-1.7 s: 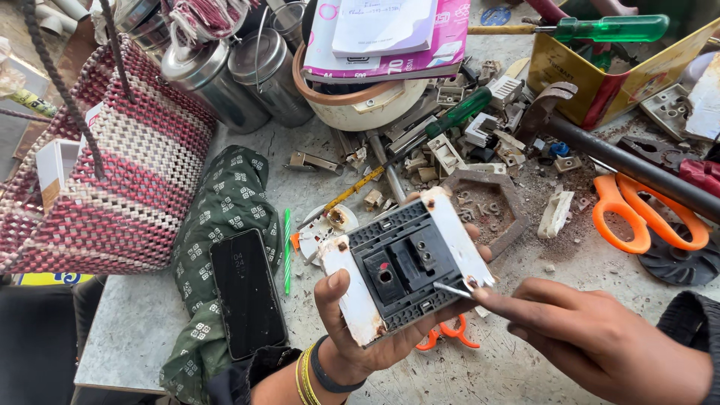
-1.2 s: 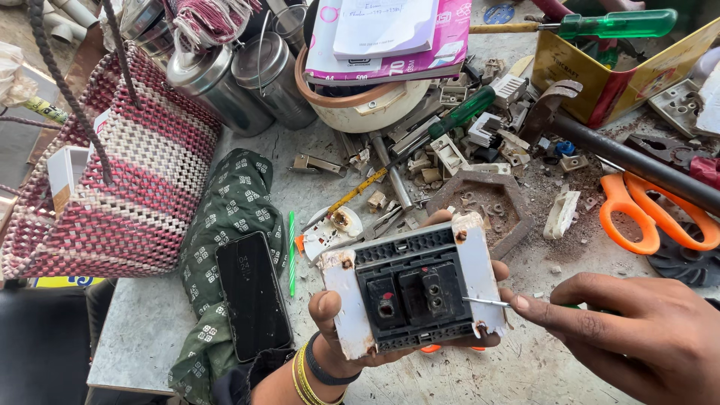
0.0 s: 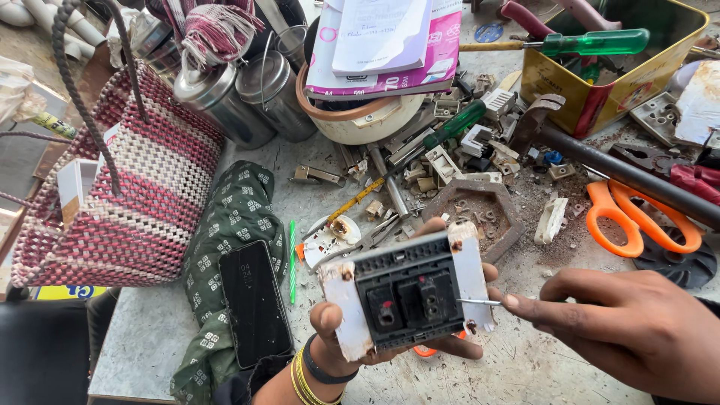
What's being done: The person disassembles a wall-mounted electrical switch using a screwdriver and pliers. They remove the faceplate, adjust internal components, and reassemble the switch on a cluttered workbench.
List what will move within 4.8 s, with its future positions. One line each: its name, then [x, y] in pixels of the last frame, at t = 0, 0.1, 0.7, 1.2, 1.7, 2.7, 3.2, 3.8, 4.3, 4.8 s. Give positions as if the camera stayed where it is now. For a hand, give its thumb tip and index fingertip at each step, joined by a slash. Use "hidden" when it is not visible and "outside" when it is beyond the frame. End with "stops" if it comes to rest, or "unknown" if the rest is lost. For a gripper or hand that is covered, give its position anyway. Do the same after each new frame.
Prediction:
switch plate with black modules: [407, 292] [411, 293] [434, 292] [459, 302] [439, 310] [434, 294] [448, 275] [446, 260] [460, 282] [459, 282]
small green-handled screwdriver: [497, 303] [504, 296] [560, 287] [556, 301] [505, 291] [503, 287] [563, 288] [554, 288] [567, 291] [581, 296]
left hand: [327, 305]/[443, 219] [329, 313]/[445, 218] [377, 366]/[440, 218] outside/[448, 237] [404, 355]/[459, 225] [402, 316]/[460, 272] [443, 313]/[450, 261] [447, 300]/[439, 238] [446, 315]/[451, 270] [435, 314]/[448, 265]
right hand: [553, 334]/[511, 298] [560, 330]/[515, 293] [567, 324]/[518, 284] [585, 337]/[518, 287] [560, 331]/[512, 287] [557, 321]/[512, 278] [546, 307]/[510, 256] [536, 307]/[513, 259] [583, 318]/[536, 275] [581, 316]/[533, 278]

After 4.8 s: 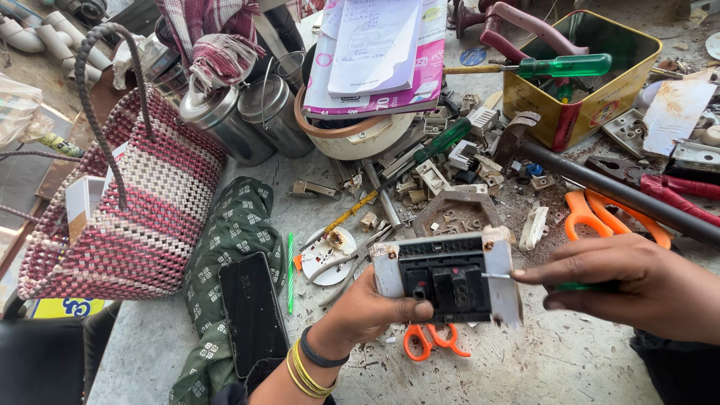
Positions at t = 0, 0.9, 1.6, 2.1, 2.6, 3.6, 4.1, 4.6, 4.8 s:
switch plate with black modules: [446, 279] [425, 291] [418, 240] [427, 258] [454, 292] [432, 260] [410, 296] [382, 312] [381, 305]
small green-handled screwdriver: [549, 285] [535, 280] [614, 161] [674, 182] stops
claw hammer: [584, 175] [584, 175] [584, 175] [584, 175] [584, 175] [577, 172] [630, 141] [583, 226] [585, 221]
left hand: [424, 309]/[437, 265] [391, 296]/[415, 256] [405, 269]/[406, 239] [416, 293]/[411, 250] [418, 323]/[444, 271] [437, 331]/[391, 236] [418, 354]/[359, 253] [398, 357]/[324, 264] [397, 353]/[324, 263]
right hand: [555, 307]/[512, 273] [570, 297]/[531, 259] [600, 188]/[585, 161] [524, 265]/[514, 202] [508, 308]/[482, 277] [569, 211]/[568, 169] [589, 317]/[598, 242] [541, 366]/[507, 280] [584, 363]/[571, 268]

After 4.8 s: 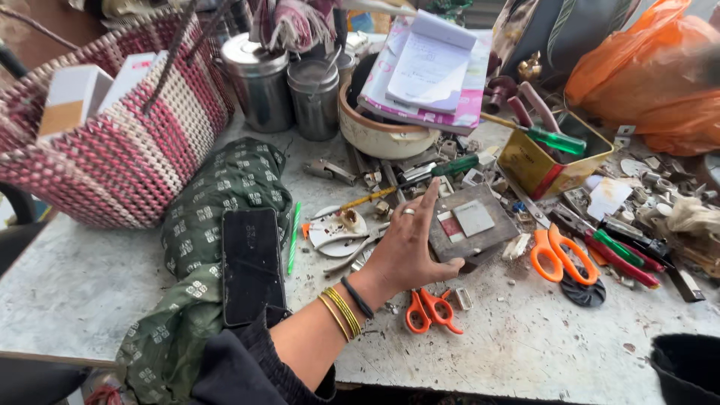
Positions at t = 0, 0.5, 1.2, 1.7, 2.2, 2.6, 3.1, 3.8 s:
switch plate with black modules: [468, 223] [468, 225] [475, 205] [484, 217] [484, 224] [484, 220] [488, 215] [494, 223]
left hand: [460, 268]/[433, 181] [459, 273]/[434, 183] [448, 219]/[441, 202] [433, 192]/[442, 208] [484, 213]/[482, 210] [486, 216]/[487, 209] [477, 214]/[487, 214] [488, 222]/[490, 219]
right hand: [631, 249]/[648, 183] [622, 248]/[636, 178] [570, 248]/[568, 213] [517, 224]/[502, 203] [515, 239]/[500, 226] [514, 240]/[501, 225] [524, 224]/[527, 184] [515, 252]/[514, 213]

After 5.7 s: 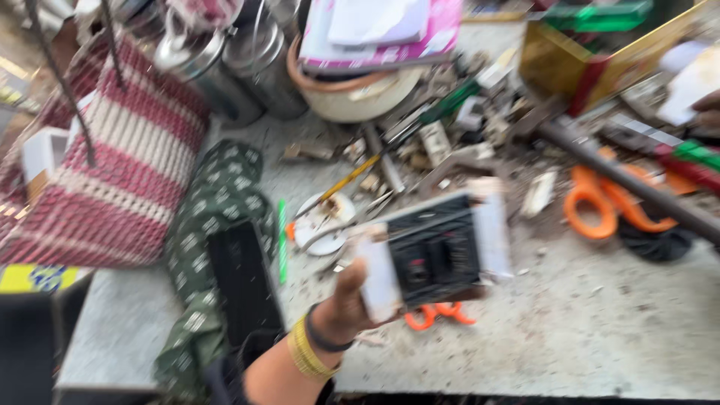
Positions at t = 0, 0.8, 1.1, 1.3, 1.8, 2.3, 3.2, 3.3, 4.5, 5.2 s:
switch plate with black modules: [433, 250] [391, 248] [392, 287] [395, 267] [418, 196] [430, 202] [421, 203] [419, 202] [428, 225] [430, 231]
small green-handled screwdriver: [681, 150] [697, 149] outside [612, 158] [496, 222] [483, 257] [482, 243] [482, 243] [520, 268] [522, 280]
left hand: [346, 266]/[450, 217] [289, 280]/[400, 209] [315, 296]/[416, 211] [324, 265]/[416, 199] [369, 182]/[431, 157] [391, 197]/[443, 181] [352, 150]/[433, 160] [348, 152]/[429, 162] [428, 221]/[407, 159] [423, 214]/[402, 168]
right hand: [656, 137]/[646, 117] [681, 166]/[700, 142] [693, 115]/[695, 105] [602, 214]/[589, 161] [542, 247]/[513, 200] [535, 261]/[502, 224] [548, 249]/[504, 214] [546, 249]/[504, 214] [536, 271]/[493, 231] [537, 279]/[494, 246]

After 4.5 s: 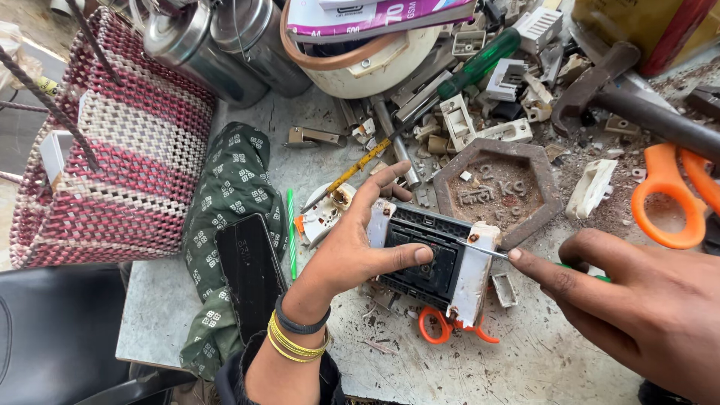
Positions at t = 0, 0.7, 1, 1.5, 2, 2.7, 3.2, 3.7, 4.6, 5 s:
switch plate with black modules: [430, 258] [433, 262] [425, 239] [438, 231] [433, 234] [434, 243] [434, 244] [433, 245] [439, 258] [438, 254]
small green-handled screwdriver: [557, 267] [555, 280] [562, 260] [518, 237] [523, 264] [556, 287] [557, 289] [552, 290] [550, 321] [544, 304]
left hand: [427, 258]/[407, 168] [421, 249]/[403, 176] [382, 227]/[412, 186] [406, 213]/[394, 159] [401, 205]/[395, 156] [414, 213]/[402, 163] [414, 214]/[403, 165] [414, 215]/[404, 166] [423, 231]/[404, 198] [421, 229]/[401, 197]
right hand: [570, 309]/[516, 255] [571, 317]/[517, 274] [569, 295]/[524, 254] [575, 285]/[532, 242] [589, 303]/[541, 265] [578, 319]/[526, 287] [576, 325]/[526, 290] [574, 326]/[525, 290] [578, 387]/[523, 310] [579, 349]/[519, 296]

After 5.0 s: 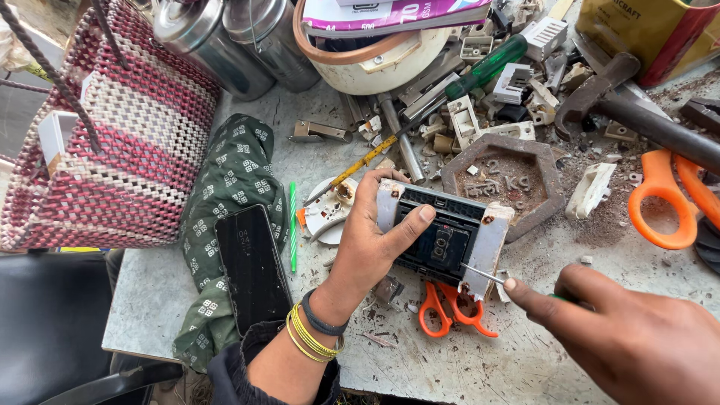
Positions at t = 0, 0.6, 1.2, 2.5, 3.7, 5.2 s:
switch plate with black modules: [442, 237] [439, 229] [440, 227] [446, 225] [437, 243] [461, 285]
small green-handled screwdriver: [540, 294] [531, 283] [491, 275] [544, 276] hidden [575, 279]
left hand: [427, 212]/[407, 183] [423, 202]/[407, 174] [415, 194]/[405, 173] [429, 234]/[432, 171] [423, 274]/[435, 203] [454, 360]/[484, 239]
right hand: [572, 337]/[515, 286] [541, 296]/[520, 276] [569, 336]/[510, 281] [548, 295]/[507, 254] [563, 289]/[504, 253] [595, 308]/[524, 264]

